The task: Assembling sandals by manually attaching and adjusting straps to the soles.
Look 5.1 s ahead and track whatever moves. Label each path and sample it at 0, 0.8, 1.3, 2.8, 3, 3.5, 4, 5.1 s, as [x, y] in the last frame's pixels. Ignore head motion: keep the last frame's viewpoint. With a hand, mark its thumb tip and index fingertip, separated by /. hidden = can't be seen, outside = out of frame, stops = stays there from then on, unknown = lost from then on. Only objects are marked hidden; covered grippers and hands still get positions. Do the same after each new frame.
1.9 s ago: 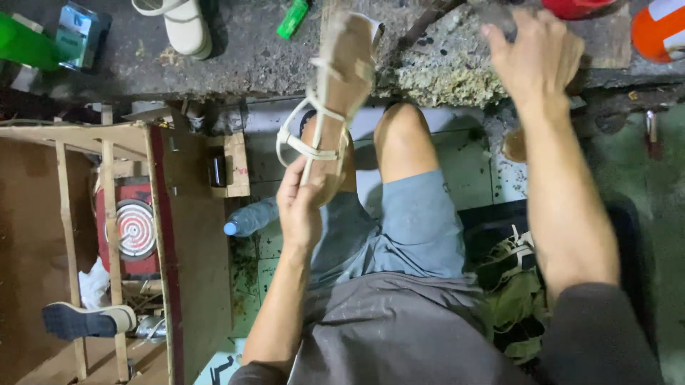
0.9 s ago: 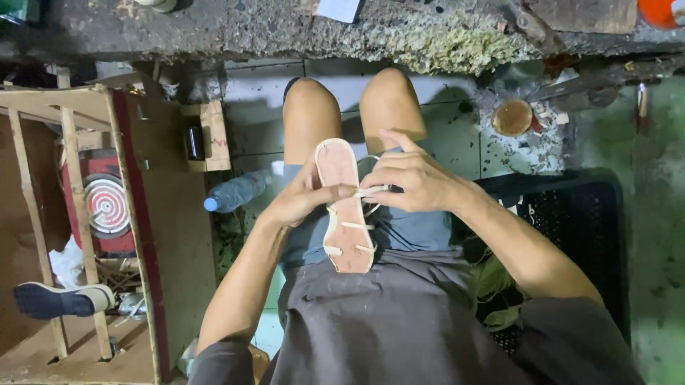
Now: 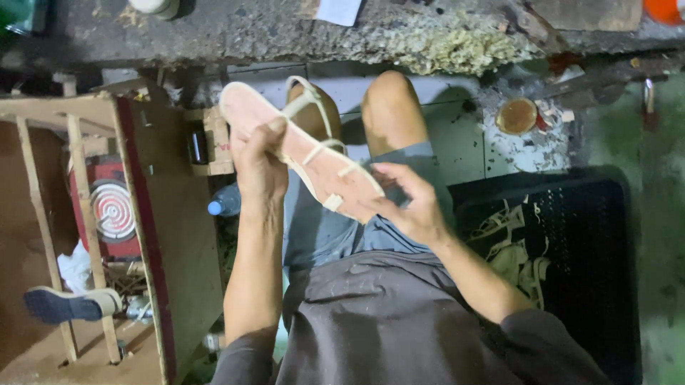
cream strappy sandal upper: [300, 152] [372, 211] [378, 211] [386, 224] [392, 225] [393, 226] [399, 223] [405, 224]
left hand: [289, 121]/[261, 96] [361, 179]/[358, 157] [380, 172]/[378, 156] [396, 188]/[385, 187] [402, 190]/[392, 188] [406, 188]/[395, 187] [415, 188]/[403, 187] [430, 191]/[419, 183]
right hand: [370, 195]/[376, 168] [391, 185]/[388, 162] [407, 180]/[394, 166] [425, 165]/[421, 178] [428, 167]/[428, 182] [434, 166]/[436, 175] [440, 165]/[440, 178] [416, 157]/[436, 168]

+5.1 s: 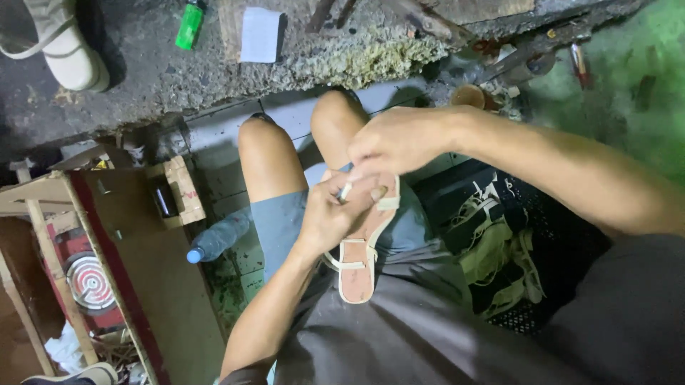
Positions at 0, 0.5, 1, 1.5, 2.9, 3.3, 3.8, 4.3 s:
cream strappy sandal upper: [362, 233] [338, 231] [251, 179] [237, 169] [270, 170] [282, 173] [328, 158] [325, 154]
black sole with cream heel: [73, 378] [73, 378] [73, 378] [73, 378] [73, 378] [73, 378] outside [92, 249]
left hand: [378, 197]/[368, 192] [308, 185]/[318, 205] [158, 152]/[186, 129] [152, 175]/[212, 116] [285, 172]/[271, 160] [283, 216]/[270, 198] [65, 373]/outside [129, 268]/[128, 239]
right hand: [356, 169]/[378, 175] [339, 162]/[341, 172] [326, 215]/[316, 221] [318, 202]/[321, 191] [350, 171]/[347, 140] [367, 159]/[359, 144] [387, 151]/[384, 140] [382, 147]/[383, 140]

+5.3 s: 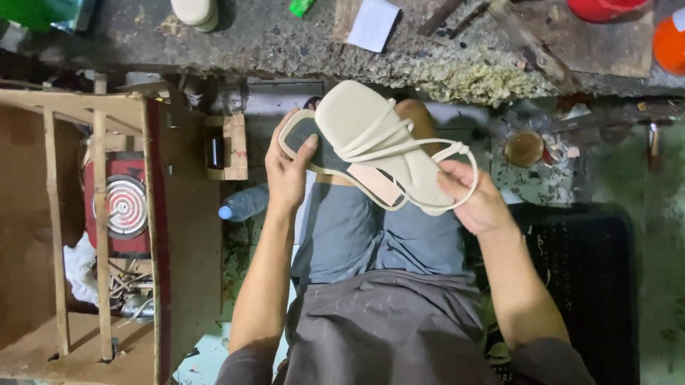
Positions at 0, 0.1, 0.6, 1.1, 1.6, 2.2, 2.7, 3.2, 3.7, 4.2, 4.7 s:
cream strappy sandal upper: [387, 148] [377, 154] [357, 168] [358, 168] [352, 173] [350, 173] [347, 182] [358, 179] [387, 222] [370, 226] [370, 229]
black sole with cream heel: [340, 166] [334, 166] [339, 170] hidden hidden hidden hidden hidden [396, 225] [369, 203] [375, 211]
left hand: [311, 139]/[291, 112] [304, 141]/[288, 111] [318, 153]/[300, 114] [315, 150]/[301, 115] [315, 156]/[302, 123] [300, 155]/[283, 135] [325, 170]/[316, 159] [314, 179]/[310, 160] [355, 147]/[391, 147] [343, 172]/[368, 180] [348, 186]/[371, 194]
right hand: [437, 177]/[427, 167] [424, 181]/[414, 172] [407, 193]/[398, 183] [406, 191]/[398, 180] [399, 193]/[392, 183] [392, 194]/[388, 185] [391, 197]/[387, 187] [418, 178]/[421, 176] [385, 177]/[378, 163] [350, 236]/[392, 192] [351, 243]/[391, 204]

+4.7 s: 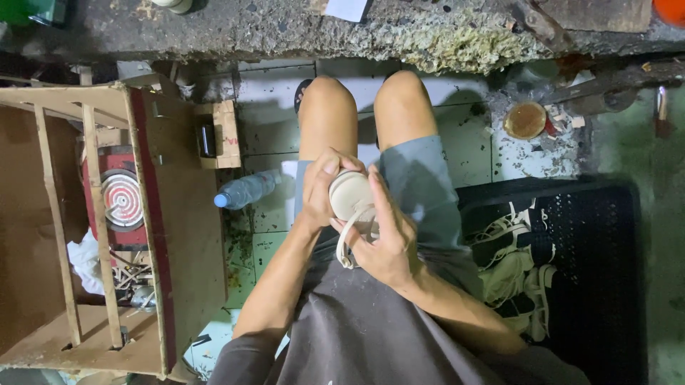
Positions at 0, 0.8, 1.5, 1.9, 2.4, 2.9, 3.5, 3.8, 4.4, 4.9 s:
cream strappy sandal upper: [354, 203] [339, 182] [376, 154] [356, 166] [352, 167] [358, 158] [363, 158] [360, 158] [375, 148] [363, 159]
black sole with cream heel: [349, 180] [328, 167] [372, 144] [356, 153] [354, 155] [356, 147] [361, 147] [361, 149] [373, 138] [361, 151]
left hand: [330, 161]/[355, 168] [288, 156]/[299, 143] [353, 168]/[341, 153] [355, 172]/[345, 159] [359, 166]/[347, 156] [357, 155]/[345, 152] [359, 158]/[349, 153] [358, 164]/[354, 147] [339, 173]/[326, 138] [339, 175]/[323, 142]
right hand: [334, 218]/[371, 175] [373, 208]/[367, 164] [353, 186]/[351, 190] [370, 159]/[367, 151] [369, 152]/[382, 160] [372, 154]/[367, 141] [372, 156]/[373, 145] [360, 162]/[371, 141] [317, 169]/[334, 145] [348, 159]/[346, 146]

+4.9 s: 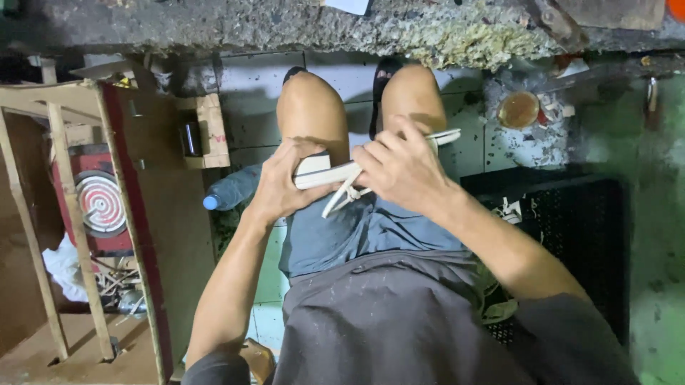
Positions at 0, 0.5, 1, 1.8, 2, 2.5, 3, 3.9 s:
cream strappy sandal upper: [366, 168] [367, 168] [379, 168] [379, 159] [374, 162] [369, 161] [370, 163] [370, 171]
black sole with cream heel: [364, 159] [367, 157] [380, 154] [387, 151] [380, 149] [380, 147] [384, 150] [395, 157]
left hand: [340, 185]/[323, 151] [349, 174]/[353, 161] [360, 172]/[356, 166] [408, 160]/[413, 140] [408, 154]/[413, 144] [397, 153]/[405, 140] [403, 157]/[411, 148] [427, 164]/[424, 149]
right hand: [351, 169]/[348, 155] [367, 173]/[378, 150] [390, 166]/[391, 151] [410, 157]/[409, 143] [406, 154]/[403, 150] [418, 153]/[412, 137] [417, 165]/[414, 147] [438, 159]/[427, 146]

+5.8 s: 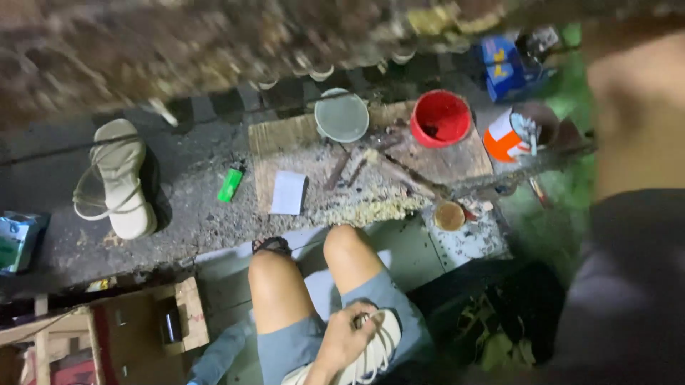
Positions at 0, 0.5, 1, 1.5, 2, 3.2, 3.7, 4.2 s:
cream strappy sandal upper: [359, 358] [359, 356] [351, 351] [351, 351] [351, 351] [348, 358] [357, 288] [350, 297]
black sole with cream heel: hidden hidden hidden hidden hidden [346, 374] [366, 293] [355, 306]
cream strappy sandal upper: hidden hidden [379, 216] outside outside outside stops
black sole with cream heel: hidden hidden [317, 356] outside outside outside stops
left hand: [379, 314]/[378, 318] [383, 309]/[382, 313] [300, 307]/[301, 272] outside outside [231, 380]/[227, 366] [367, 311]/[376, 286] [369, 312]/[352, 285]

